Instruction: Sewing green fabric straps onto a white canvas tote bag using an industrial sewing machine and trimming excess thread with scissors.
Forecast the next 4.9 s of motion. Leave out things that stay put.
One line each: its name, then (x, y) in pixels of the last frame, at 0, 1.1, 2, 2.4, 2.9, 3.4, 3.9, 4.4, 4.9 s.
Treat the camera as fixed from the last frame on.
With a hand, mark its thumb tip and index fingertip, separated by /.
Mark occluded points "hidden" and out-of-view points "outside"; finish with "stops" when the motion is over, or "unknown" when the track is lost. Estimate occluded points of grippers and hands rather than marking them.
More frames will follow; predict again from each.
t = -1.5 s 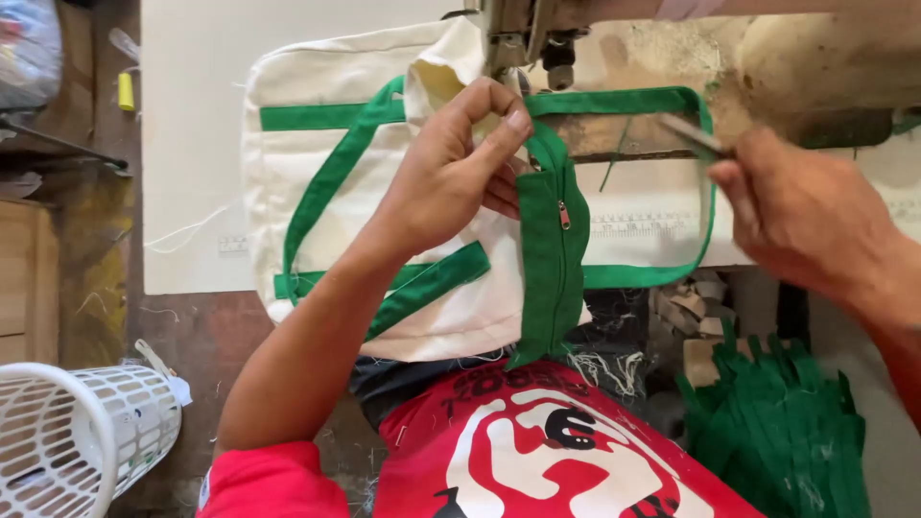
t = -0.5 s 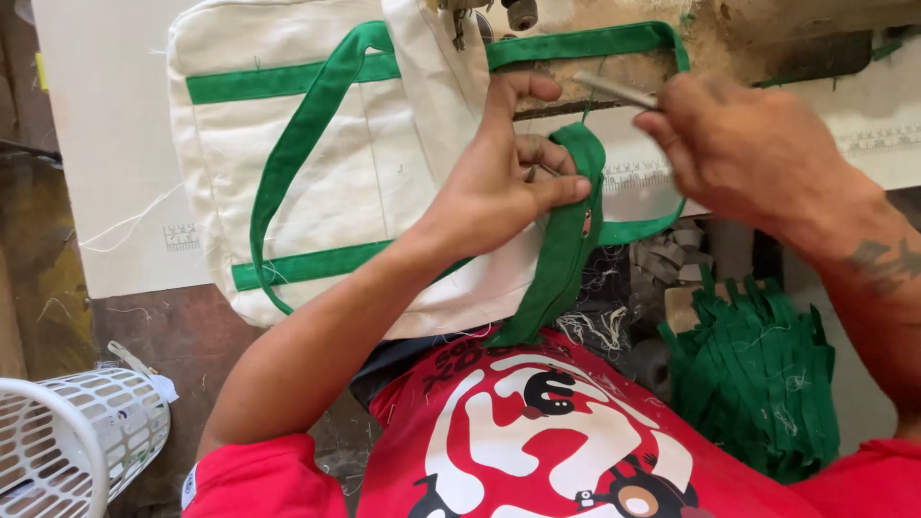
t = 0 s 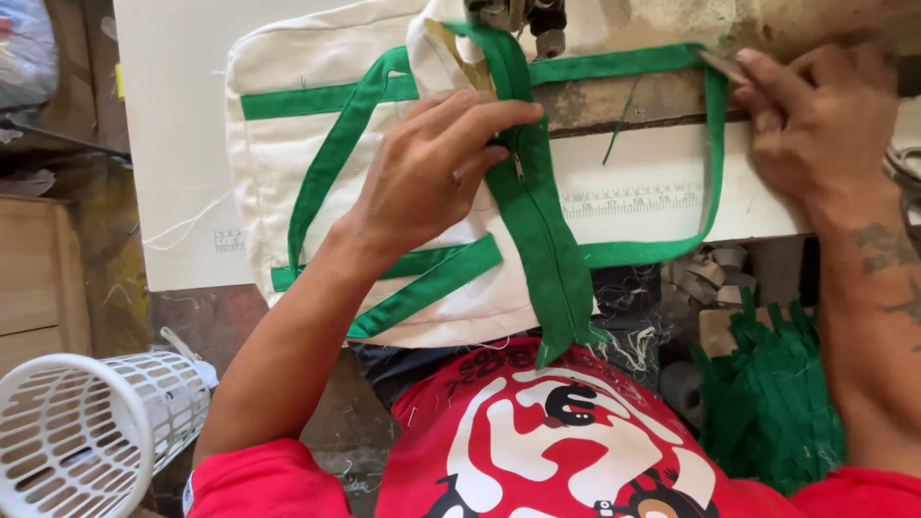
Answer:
white canvas tote bag with green straps: (374, 180) (376, 166) (385, 146) (378, 146) (380, 146) (387, 159) (380, 153) stops
green zipper panel: (535, 194) (496, 174) (499, 166) (503, 162) (497, 163) (495, 159) (493, 155) (496, 162) (499, 161)
metal scissors: (734, 72) (789, 99) stops
left hand: (507, 138)/(528, 116) (466, 115)/(476, 102) (501, 156)/(482, 77) (499, 145)/(484, 70) (493, 143)/(486, 67) unknown
right hand: (737, 86)/(746, 53) (495, 154)/(491, 133) (547, 95)/(560, 78) (530, 123)/(509, 73) (516, 128)/(504, 66) (518, 125)/(499, 70) (515, 128)/(498, 71) stops

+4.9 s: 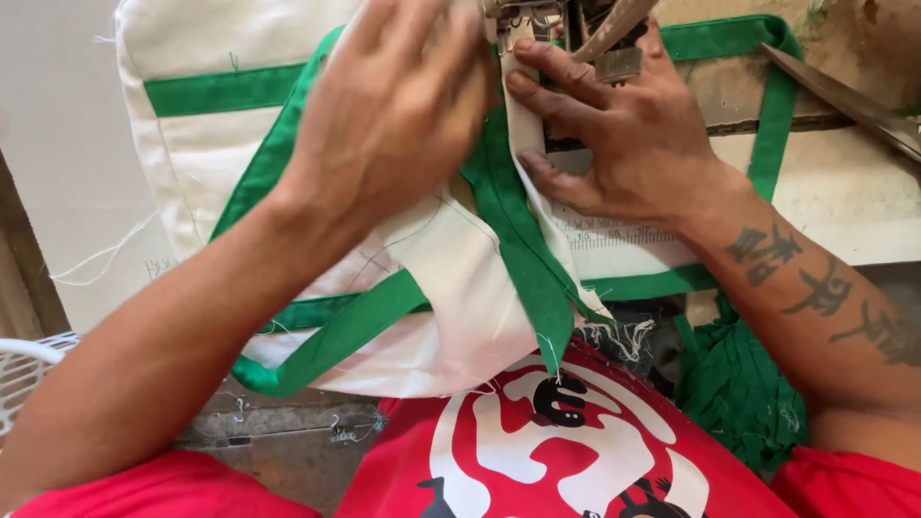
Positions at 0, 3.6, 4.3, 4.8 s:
green zipper panel: (504, 194) (490, 165) stops
left hand: (486, 102)/(473, 33) (483, 149)/(507, 92) (489, 145)/(511, 88) (489, 143)/(513, 88)
right hand: (522, 153)/(503, 77) (686, 33)/(676, 25) (589, 102)/(589, 93) (568, 42)/(568, 58)

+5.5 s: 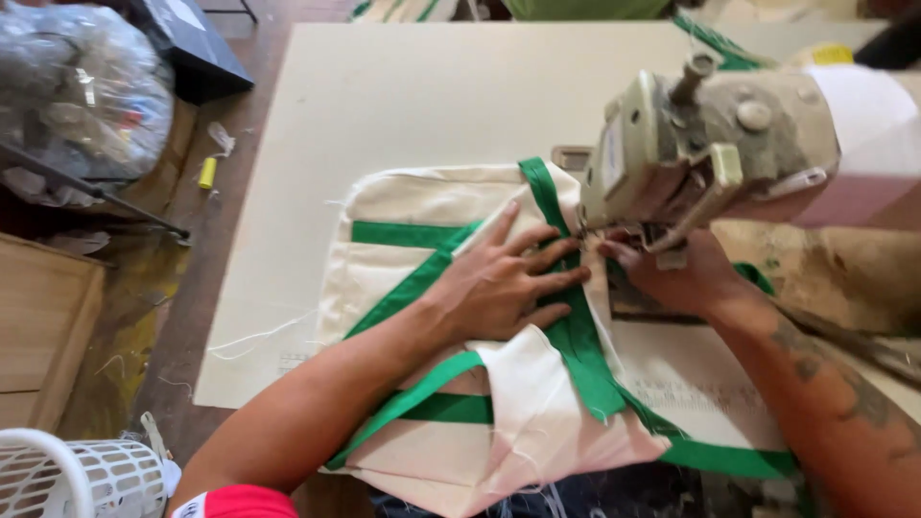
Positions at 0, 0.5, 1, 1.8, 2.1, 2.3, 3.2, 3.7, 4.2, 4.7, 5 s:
white canvas tote bag with green straps: (468, 324) (455, 317) (454, 316) (466, 335) (461, 349) (458, 360) (454, 373) (442, 352) (456, 360) (442, 347) (442, 342)
green zipper panel: (573, 302) (569, 317) (566, 312) (563, 330) (576, 377) (577, 386) (563, 382) (560, 341) (559, 370) (552, 311) (556, 331)
left hand: (566, 311)/(587, 275) (567, 311)/(586, 277) (568, 310)/(586, 274) (541, 350)/(562, 322) outside outside outside/(581, 453) (562, 392)/(546, 329) (585, 392)/(581, 335) (580, 398)/(581, 333) (570, 357)/(564, 293)
right hand: (613, 246)/(611, 238) (632, 217)/(619, 231) (675, 229)/(700, 244) (692, 296)/(723, 274) (690, 470)/(677, 473) (623, 480)/(613, 484) (608, 484)/outside (606, 506)/outside (596, 493)/outside (573, 370)/(572, 301) (576, 371)/(574, 299)

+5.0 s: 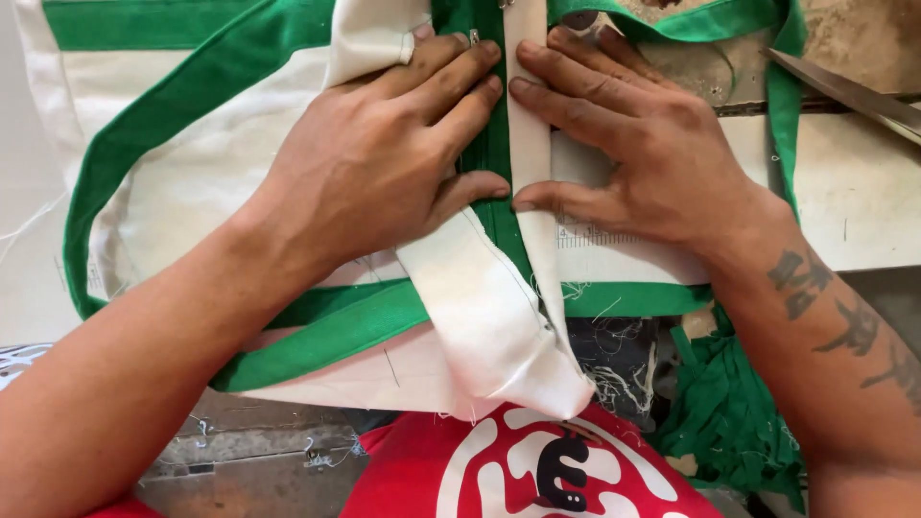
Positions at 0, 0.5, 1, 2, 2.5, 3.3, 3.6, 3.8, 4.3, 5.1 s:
white canvas tote bag with green straps: (302, 187) (303, 189) (296, 187) (259, 68) (326, 195) (323, 199) (323, 201) (327, 201) (314, 185) (327, 179)
green zipper panel: (486, 144) (488, 146) (488, 125) (470, 22) (507, 208) (472, 157) (492, 155) (480, 164) (479, 159) (469, 148)
left hand: (509, 181)/(493, 74) (508, 185)/(482, 88) (508, 202)/(512, 105) (490, 370)/(436, 239) (548, 437)/(528, 369) (475, 306)/(509, 265) (495, 283)/(497, 271) (486, 292)/(499, 262) (470, 292)/(506, 256) (469, 285)/(502, 247)
right hand: (519, 200)/(510, 81) (521, 205)/(513, 82) (521, 204)/(514, 99) (506, 121)/outside (552, 315)/(552, 284) (532, 305)/(534, 308) (537, 313)/(533, 298) (550, 288)/(570, 273) (822, 334)/(765, 326) (531, 322)/(557, 357)

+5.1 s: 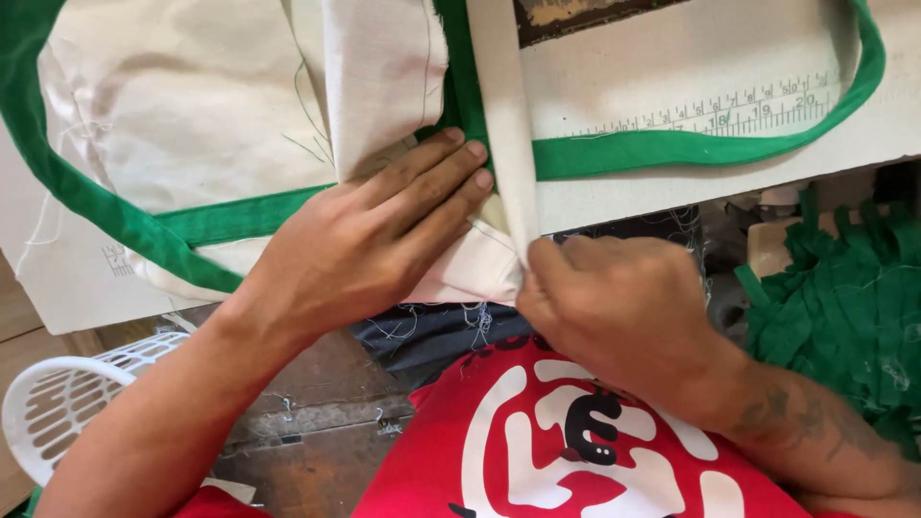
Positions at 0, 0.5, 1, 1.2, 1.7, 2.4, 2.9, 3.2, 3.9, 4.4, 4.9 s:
white canvas tote bag with green straps: (295, 129) (294, 155) (300, 151) (294, 153) (285, 131) (277, 133) (252, 69) (214, 26) (198, 155) (209, 106) (206, 107)
green zipper panel: (460, 86) (489, 96) (471, 94) (478, 95) (470, 63) (478, 45) (481, 33) outside outside stops
left hand: (454, 221)/(485, 175) (456, 220)/(480, 178) (457, 215)/(481, 192) (459, 215)/(479, 183) (471, 180)/(501, 117) (481, 140)/(489, 90) (468, 77)/(478, 31) (459, 15)/outside (497, 340)/(500, 267) (463, 136)/outside (434, 111)/(401, 63)
right hand: (538, 259)/(569, 292) (543, 258)/(583, 274) (529, 248)/(563, 266) (535, 243)/(572, 263) (541, 224)/(582, 208) (511, 171)/(496, 57) (511, 116)/(487, 9) (509, 46)/outside (557, 58)/(569, 3) (546, 146)/(564, 153) (540, 179)/(542, 161)

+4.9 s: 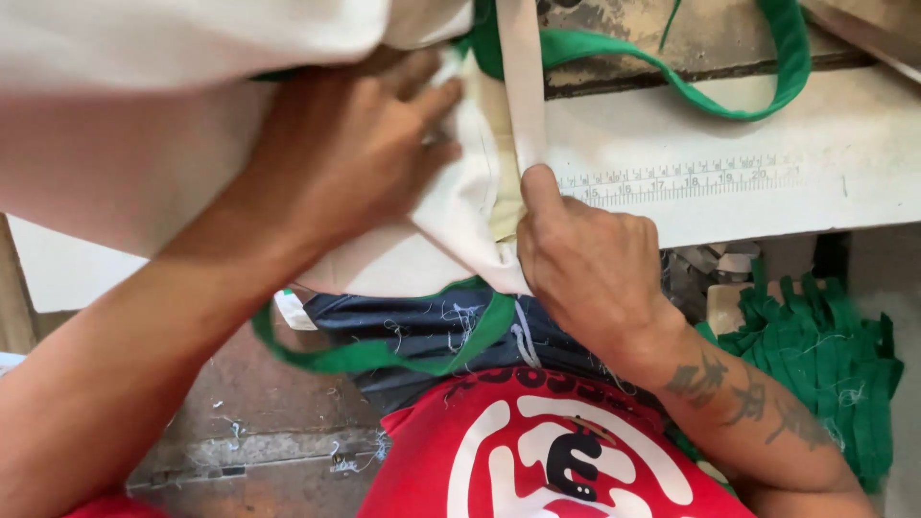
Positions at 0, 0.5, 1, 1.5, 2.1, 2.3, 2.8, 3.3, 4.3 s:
white canvas tote bag with green straps: (259, 115) (277, 102) (265, 88) (256, 115) (268, 112) (275, 96) (245, 58) (262, 102) (257, 125)
green zipper panel: (484, 36) (471, 13) (460, 8) (464, 18) (464, 20) (467, 11) outside outside outside
left hand: (456, 145)/(435, 102) (469, 118)/(508, 56) (478, 151)/(494, 72) (476, 152)/(491, 64) (462, 138)/(493, 78) (464, 137)/(496, 75) (473, 113)/(480, 52) (528, 235)/(503, 219) (514, 188)/(505, 74)
right hand: (537, 214)/(541, 199) (535, 226)/(531, 192) (501, 239)/(516, 188) (498, 169)/(505, 71) (503, 168)/(503, 79) (501, 167)/(504, 73) (496, 105)/(497, 15) (499, 90)/(505, 22) (516, 202)/(538, 201)

